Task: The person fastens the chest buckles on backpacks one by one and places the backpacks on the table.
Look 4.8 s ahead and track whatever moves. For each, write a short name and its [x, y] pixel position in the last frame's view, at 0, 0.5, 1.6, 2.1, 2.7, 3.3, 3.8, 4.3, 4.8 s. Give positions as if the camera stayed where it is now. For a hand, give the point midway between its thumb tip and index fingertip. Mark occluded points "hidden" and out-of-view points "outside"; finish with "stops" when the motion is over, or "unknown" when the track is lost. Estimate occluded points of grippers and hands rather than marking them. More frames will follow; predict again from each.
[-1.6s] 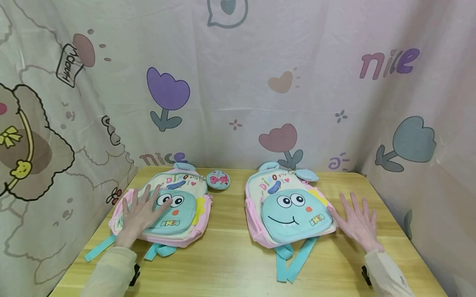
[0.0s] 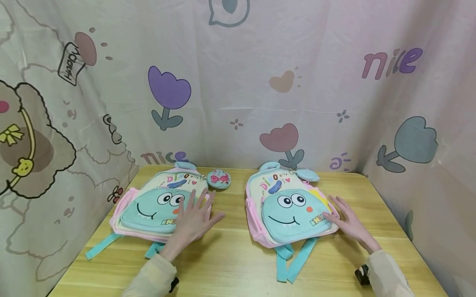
pink and teal dinosaur backpack: [289, 208] [289, 208] [286, 208] [285, 209] [285, 208] [287, 207] [288, 206] [290, 203] [293, 196]
left hand: [213, 205] [240, 215] [256, 223] [257, 222] unknown
right hand: [325, 208] [323, 211] [322, 216] [321, 216] [322, 214] [324, 209] [324, 205] [325, 196] [326, 186]

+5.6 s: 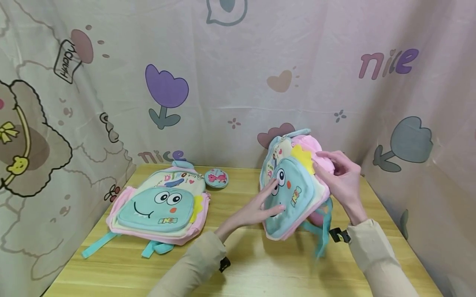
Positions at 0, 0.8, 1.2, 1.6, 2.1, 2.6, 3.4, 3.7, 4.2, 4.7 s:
pink and teal dinosaur backpack: [295, 186] [280, 189] [275, 190] [272, 192] [262, 195] [259, 196] [259, 198] [262, 200] [273, 202] [280, 204]
left hand: [279, 193] [264, 169] [260, 163] [258, 160] [247, 157] [241, 158] [230, 167] [233, 169] [242, 178] [247, 184]
right hand: [314, 160] [285, 159] [277, 165] [270, 170] [262, 188] [263, 199] [273, 214] [277, 215] [289, 213] [300, 212]

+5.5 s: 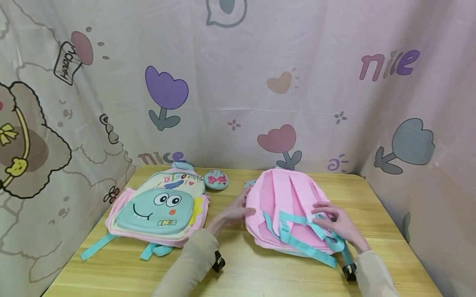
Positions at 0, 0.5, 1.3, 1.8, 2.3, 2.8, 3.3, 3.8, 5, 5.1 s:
left hand: [249, 199] [250, 205] [266, 208] [285, 219] [289, 226] [287, 219] [282, 211] [281, 216] [277, 235] [278, 235]

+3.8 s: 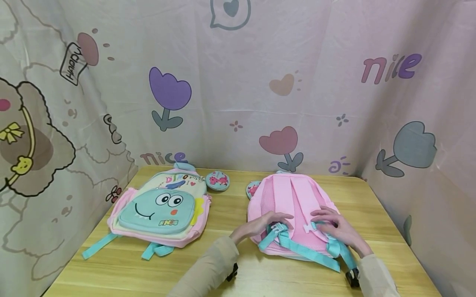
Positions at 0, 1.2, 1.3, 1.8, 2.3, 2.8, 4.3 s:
left hand: [282, 217] [278, 236] [279, 237] [282, 232] [281, 226] [284, 226] [287, 226]

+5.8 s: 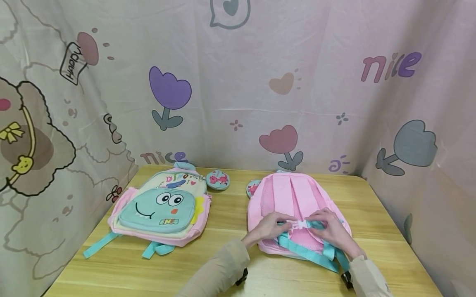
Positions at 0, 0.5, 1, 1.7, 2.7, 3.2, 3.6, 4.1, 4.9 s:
left hand: [292, 226] [292, 226] [292, 227] [291, 228] [296, 227] [297, 225] [298, 225] [296, 226] [238, 210]
right hand: [304, 228] [302, 228] [304, 228] [300, 229] [307, 227] [309, 226] [310, 226] [309, 225] [287, 196]

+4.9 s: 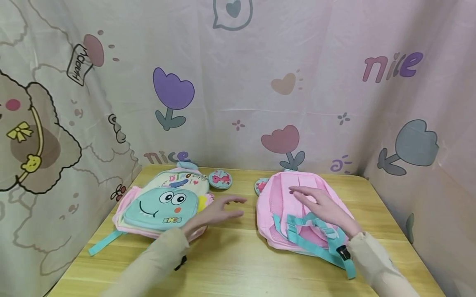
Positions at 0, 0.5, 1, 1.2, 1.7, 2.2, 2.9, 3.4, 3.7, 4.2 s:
pink and teal dinosaur backpack: [167, 206] [167, 206] [167, 206] [167, 206] [166, 206] [172, 206] [178, 207] [183, 206] [185, 204] [189, 202]
left hand: [240, 208] [190, 201] [158, 204] [151, 207] [147, 209] [150, 211] [156, 212] [162, 212] [163, 209] [165, 204]
right hand: [289, 195] [240, 202] [208, 215] [202, 220] [197, 221] [200, 219] [206, 216] [209, 214] [212, 211] [217, 209]

